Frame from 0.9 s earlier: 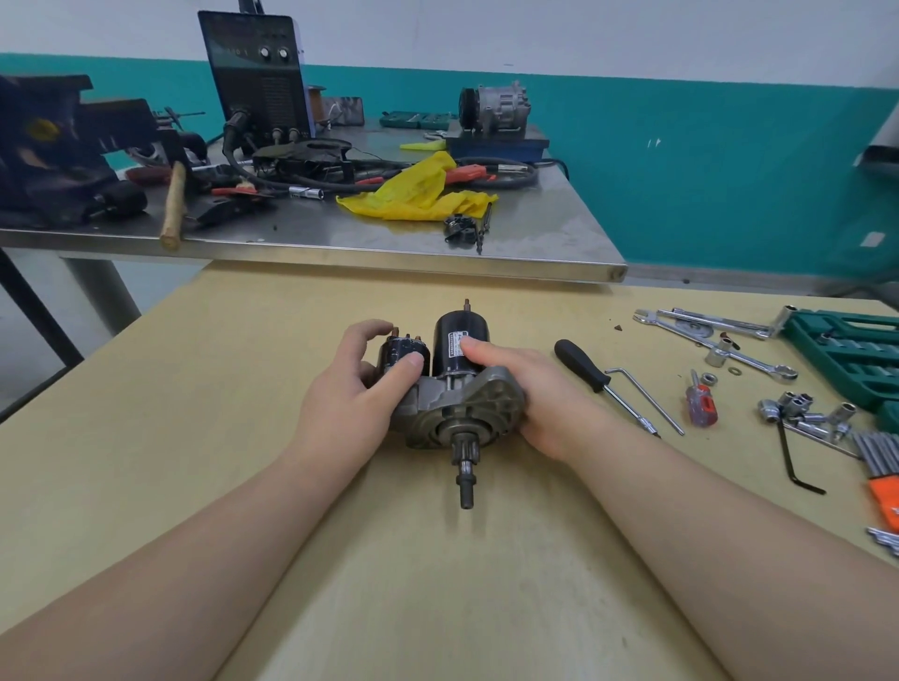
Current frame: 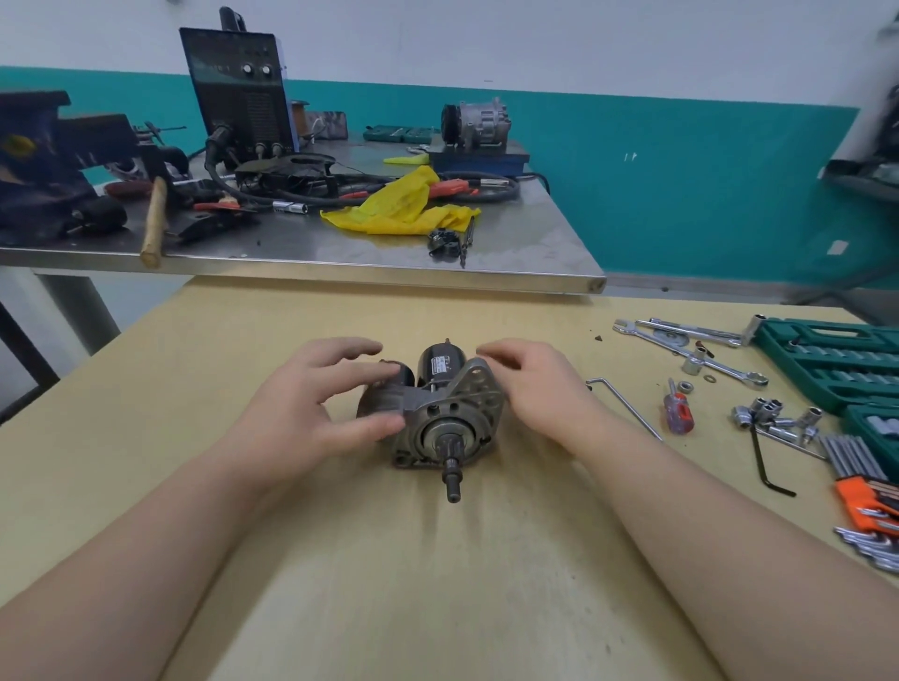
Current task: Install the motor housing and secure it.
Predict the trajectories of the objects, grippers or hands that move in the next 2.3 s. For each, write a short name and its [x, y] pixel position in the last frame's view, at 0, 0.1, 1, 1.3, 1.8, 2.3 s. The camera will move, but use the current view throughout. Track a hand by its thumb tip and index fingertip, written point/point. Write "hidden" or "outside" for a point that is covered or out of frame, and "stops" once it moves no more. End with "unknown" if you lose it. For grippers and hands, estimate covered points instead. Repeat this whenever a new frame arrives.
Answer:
starter motor assembly: [440, 410] [440, 410] [451, 399] [477, 381] [493, 365] [490, 369]
left hand: [397, 417]/[398, 373] [403, 449]/[403, 384] [415, 431]/[411, 371] [440, 407]/[439, 355] [454, 392]/[453, 344] [452, 380]/[455, 332]
right hand: [476, 356]/[469, 358] [488, 388]/[473, 366] [495, 377]/[498, 377] [523, 358]/[525, 360] [536, 345]/[536, 347] [535, 344]/[526, 340]

